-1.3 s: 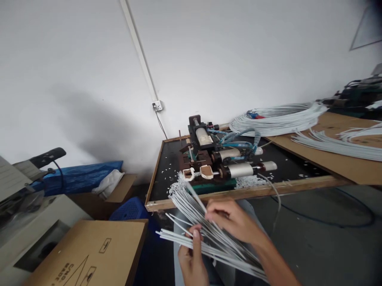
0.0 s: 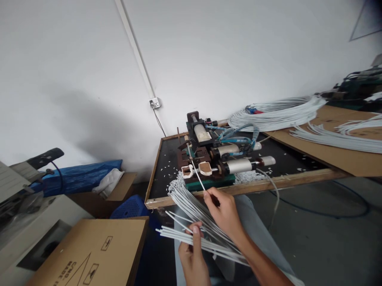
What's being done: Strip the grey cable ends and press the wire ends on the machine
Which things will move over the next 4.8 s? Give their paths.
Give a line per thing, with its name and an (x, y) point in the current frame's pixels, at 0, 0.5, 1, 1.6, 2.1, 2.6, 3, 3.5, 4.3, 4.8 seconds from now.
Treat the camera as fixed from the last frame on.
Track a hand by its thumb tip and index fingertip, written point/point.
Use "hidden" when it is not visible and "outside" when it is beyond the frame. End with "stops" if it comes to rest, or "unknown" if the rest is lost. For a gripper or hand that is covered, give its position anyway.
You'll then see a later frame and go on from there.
grey cable: (206, 193) (205, 193) (206, 193) (204, 192) (202, 208) hidden hidden hidden hidden hidden
right hand: (205, 191)/(210, 205) (205, 192)/(209, 205) (205, 192)/(209, 205) (203, 191)/(208, 204) (201, 205)/(206, 218) unknown

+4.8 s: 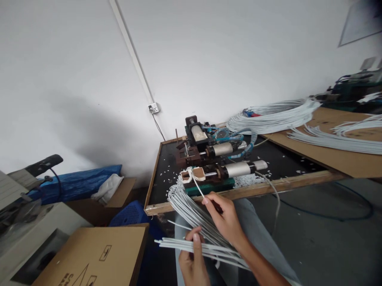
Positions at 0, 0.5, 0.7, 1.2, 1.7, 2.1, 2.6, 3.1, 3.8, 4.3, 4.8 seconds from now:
grey cable: hidden (205, 241) (205, 240) (205, 196) (204, 198) (202, 196) (202, 196) (203, 197) hidden hidden hidden
grey cable: hidden hidden hidden hidden hidden hidden hidden hidden (206, 245) (203, 196) (204, 194)
right hand: (204, 199)/(204, 210) (202, 236)/(210, 245) (204, 238)/(213, 252) (204, 196)/(206, 208) (204, 197)/(207, 210) (202, 195)/(204, 207) (202, 194)/(205, 207) (204, 195)/(206, 207) (206, 241)/(211, 258) (205, 195)/(204, 207) (205, 193)/(207, 207)

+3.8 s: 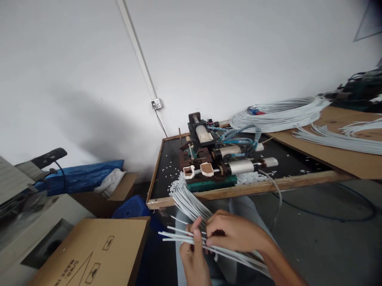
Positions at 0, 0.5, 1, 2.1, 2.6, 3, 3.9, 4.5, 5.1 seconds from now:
grey cable: (207, 239) (206, 192) (206, 190) (202, 190) hidden hidden hidden hidden hidden
grey cable: hidden hidden hidden hidden hidden (204, 236) (203, 192) stops
left hand: (195, 225)/(199, 218) (194, 226)/(200, 220) (195, 227)/(204, 223) (195, 226)/(203, 223) (194, 227)/(201, 223) (194, 226)/(201, 219) (194, 226)/(203, 221) (194, 227)/(203, 221) (194, 226)/(205, 226)
right hand: (207, 235)/(211, 251) (207, 191)/(206, 203) (207, 189)/(209, 203) (204, 189)/(205, 201) (200, 210)/(202, 216) (205, 230)/(210, 245) (204, 190)/(206, 199) (203, 187)/(205, 196) (203, 188)/(204, 196)

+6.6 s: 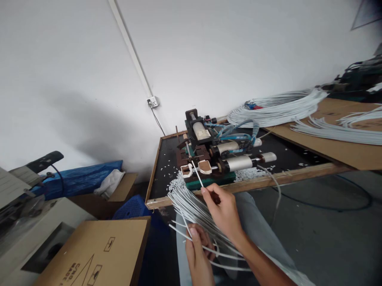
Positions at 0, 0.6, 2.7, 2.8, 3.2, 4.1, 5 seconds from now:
bunch of grey cables: (200, 243) (198, 242) (195, 239) (194, 241) (193, 240) (190, 241) hidden
grey cable: hidden hidden (208, 241) (204, 225) (208, 187) (202, 187) (200, 186)
left hand: (193, 223)/(203, 233) (200, 224)/(205, 239) (197, 227)/(201, 229) (196, 227)/(202, 234) (194, 228)/(202, 242) (189, 227)/(202, 242) unknown
right hand: (203, 187)/(206, 201) (199, 181)/(202, 192) (215, 242)/(215, 250) (205, 224)/(206, 233) (206, 187)/(209, 196) (202, 186)/(204, 195) (201, 186)/(202, 190)

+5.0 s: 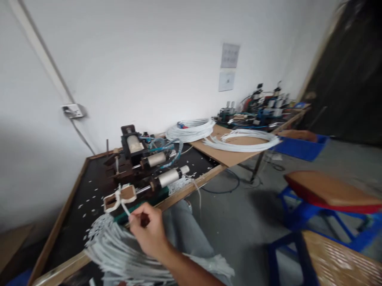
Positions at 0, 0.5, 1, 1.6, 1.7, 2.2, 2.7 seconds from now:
grey cable: hidden hidden outside (154, 244) (150, 240) (154, 236) (145, 227)
right hand: (131, 216)/(133, 221) outside/(132, 272) outside/(144, 248) (153, 243)/(157, 254) (151, 239)/(154, 250) (155, 234)/(157, 248) (144, 225)/(146, 237)

